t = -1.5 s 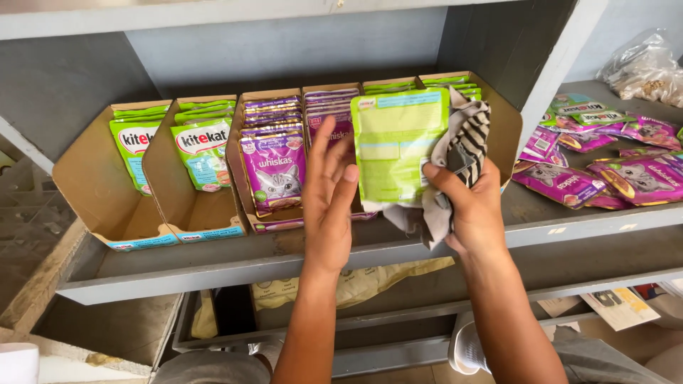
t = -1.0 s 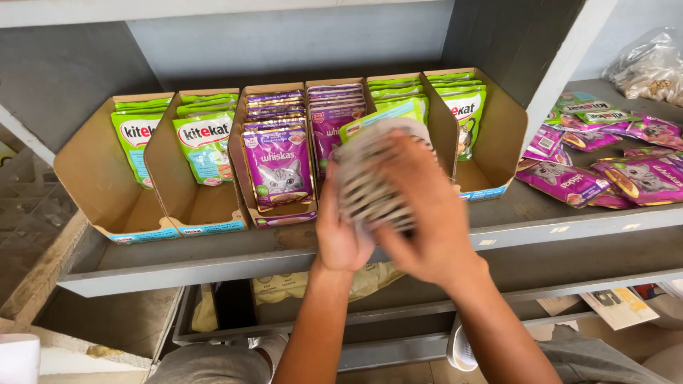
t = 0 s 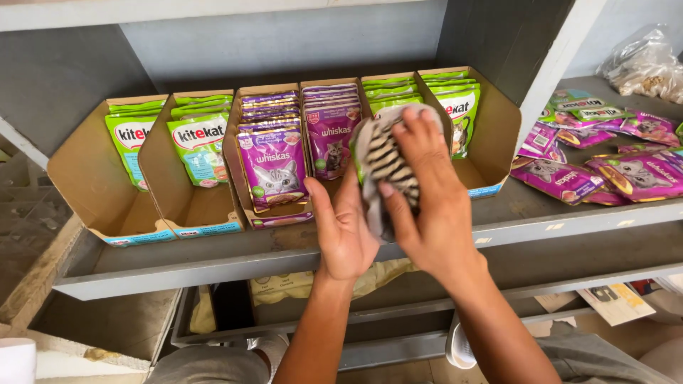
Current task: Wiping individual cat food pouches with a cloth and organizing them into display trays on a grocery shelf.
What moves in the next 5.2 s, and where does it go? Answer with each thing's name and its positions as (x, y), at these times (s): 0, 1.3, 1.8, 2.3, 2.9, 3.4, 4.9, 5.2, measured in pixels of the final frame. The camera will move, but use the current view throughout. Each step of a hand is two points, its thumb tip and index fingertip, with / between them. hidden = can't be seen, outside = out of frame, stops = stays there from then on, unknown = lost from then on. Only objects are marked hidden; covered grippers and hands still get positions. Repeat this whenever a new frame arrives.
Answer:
striped cloth: (390, 169) (363, 194) (364, 193) (373, 184) (362, 196) (376, 182) (373, 187) (364, 195)
green Kitekat pouch: (379, 144) (384, 134) (388, 132) (376, 129) (367, 137) (370, 135) (363, 136) (362, 137)
left hand: (306, 184)/(378, 133) (303, 191)/(346, 157) (306, 189)/(350, 160) (292, 186)/(368, 144) (286, 186)/(341, 182) (297, 185)/(369, 146) (291, 179)/(363, 158) (284, 177)/(366, 171)
right hand: (385, 188)/(395, 129) (366, 234)/(355, 171) (361, 231)/(362, 164) (374, 217)/(382, 151) (360, 237)/(355, 175) (372, 216)/(378, 150) (377, 228)/(370, 160) (375, 235)/(352, 171)

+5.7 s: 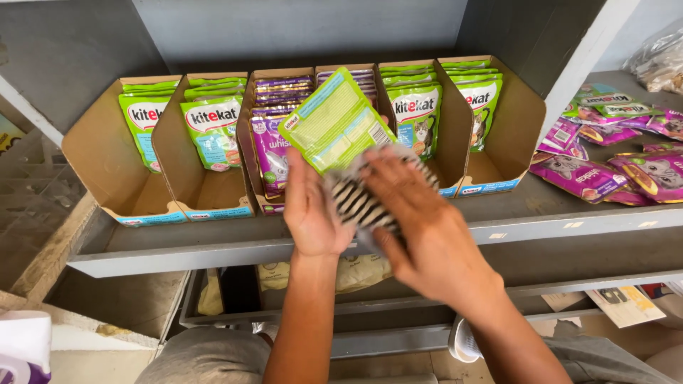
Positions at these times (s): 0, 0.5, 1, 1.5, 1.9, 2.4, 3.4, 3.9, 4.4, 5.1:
striped cloth: (371, 195) (369, 199) (376, 197) (373, 184) (394, 163) (426, 165) (387, 188) (339, 219) (322, 227) (157, 228)
green Kitekat pouch: (336, 126) (336, 128) (341, 128) (388, 124) (365, 144) (406, 134) (169, 86) hidden hidden (196, 135)
left hand: (292, 159)/(332, 123) (291, 144)/(332, 118) (298, 147)/(342, 119) (318, 163)/(387, 149) (315, 165)/(393, 126) (332, 146)/(401, 92) (107, 57)/(119, 75) unknown
right hand: (375, 235)/(363, 173) (388, 245)/(358, 182) (390, 232)/(365, 173) (381, 220)/(367, 160) (392, 192)/(396, 129) (390, 188)/(405, 170) (398, 184)/(401, 198) (332, 223)/(327, 199) (316, 229)/(311, 216) (166, 245)/(148, 199)

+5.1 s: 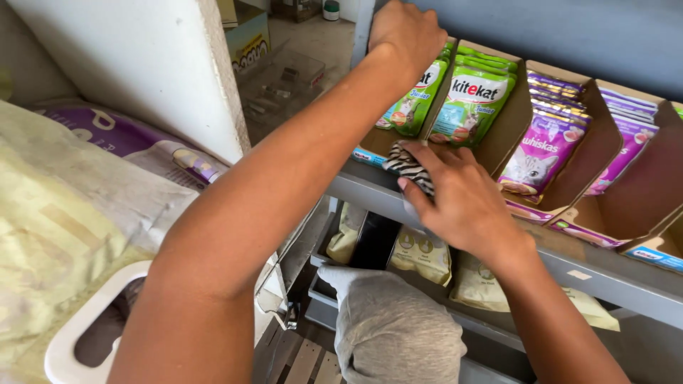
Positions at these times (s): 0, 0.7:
green Kitekat pouch: (414, 94) (407, 71)
left hand: (407, 46)/(415, 43) (389, 131)/(392, 130)

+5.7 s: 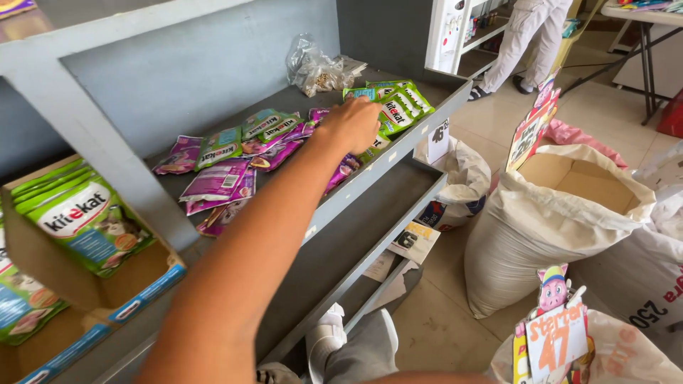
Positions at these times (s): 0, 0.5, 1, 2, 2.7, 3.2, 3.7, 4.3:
green Kitekat pouch: (395, 113) (394, 117) (352, 68) outside outside outside outside outside
left hand: (373, 124)/(380, 113) (382, 118)/(371, 92) (338, 85)/(334, 68) outside outside outside outside outside

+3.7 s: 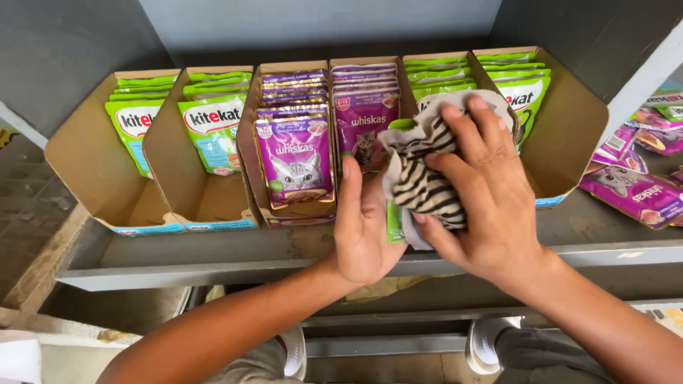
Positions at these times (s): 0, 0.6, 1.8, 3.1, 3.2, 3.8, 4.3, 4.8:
striped cloth: (432, 176) (432, 160) (416, 170) (433, 165) (423, 186) (417, 199) (437, 175) (416, 188)
green Kitekat pouch: (400, 192) (404, 206) (391, 180) (406, 204) (434, 126) (415, 137) (399, 152) (424, 135)
left hand: (348, 163)/(427, 142) (341, 161)/(429, 136) (326, 165)/(408, 134) (353, 168)/(430, 138) (356, 167)/(431, 141) (337, 160)/(415, 143) (338, 158)/(414, 131) (352, 165)/(421, 141)
right hand: (407, 212)/(424, 161) (415, 201)/(419, 139) (400, 213)/(406, 145) (420, 212)/(422, 144) (411, 234)/(402, 170) (415, 241)/(400, 179) (424, 215)/(427, 149) (417, 228)/(412, 160)

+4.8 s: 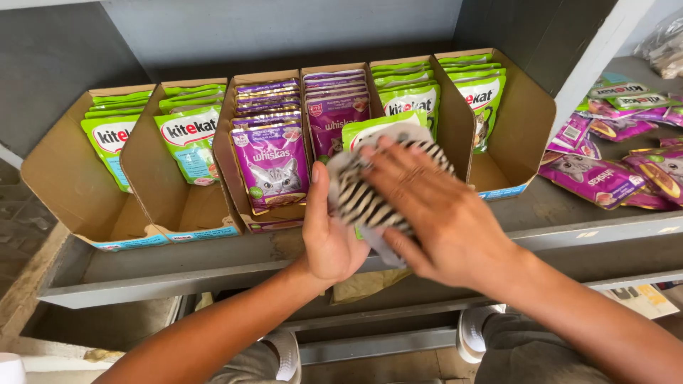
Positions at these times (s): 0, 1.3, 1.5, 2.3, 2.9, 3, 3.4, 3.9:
striped cloth: (379, 190) (398, 198) (382, 222) (396, 185) (387, 183) (393, 182) (384, 204) (406, 184)
green Kitekat pouch: (382, 141) (367, 158) (370, 153) (373, 149) (378, 144) (376, 147) (389, 145) (374, 146)
left hand: (319, 171)/(382, 147) (333, 168)/(376, 143) (328, 165)/(378, 144) (315, 163)/(385, 143) (313, 167)/(390, 144) (312, 170)/(388, 147) (318, 173)/(389, 157) (305, 169)/(384, 142)
right hand: (383, 228)/(373, 164) (406, 240)/(389, 180) (396, 264)/(374, 200) (401, 227)/(385, 166) (402, 227)/(382, 170) (394, 234)/(377, 172) (391, 245)/(367, 188) (401, 234)/(386, 172)

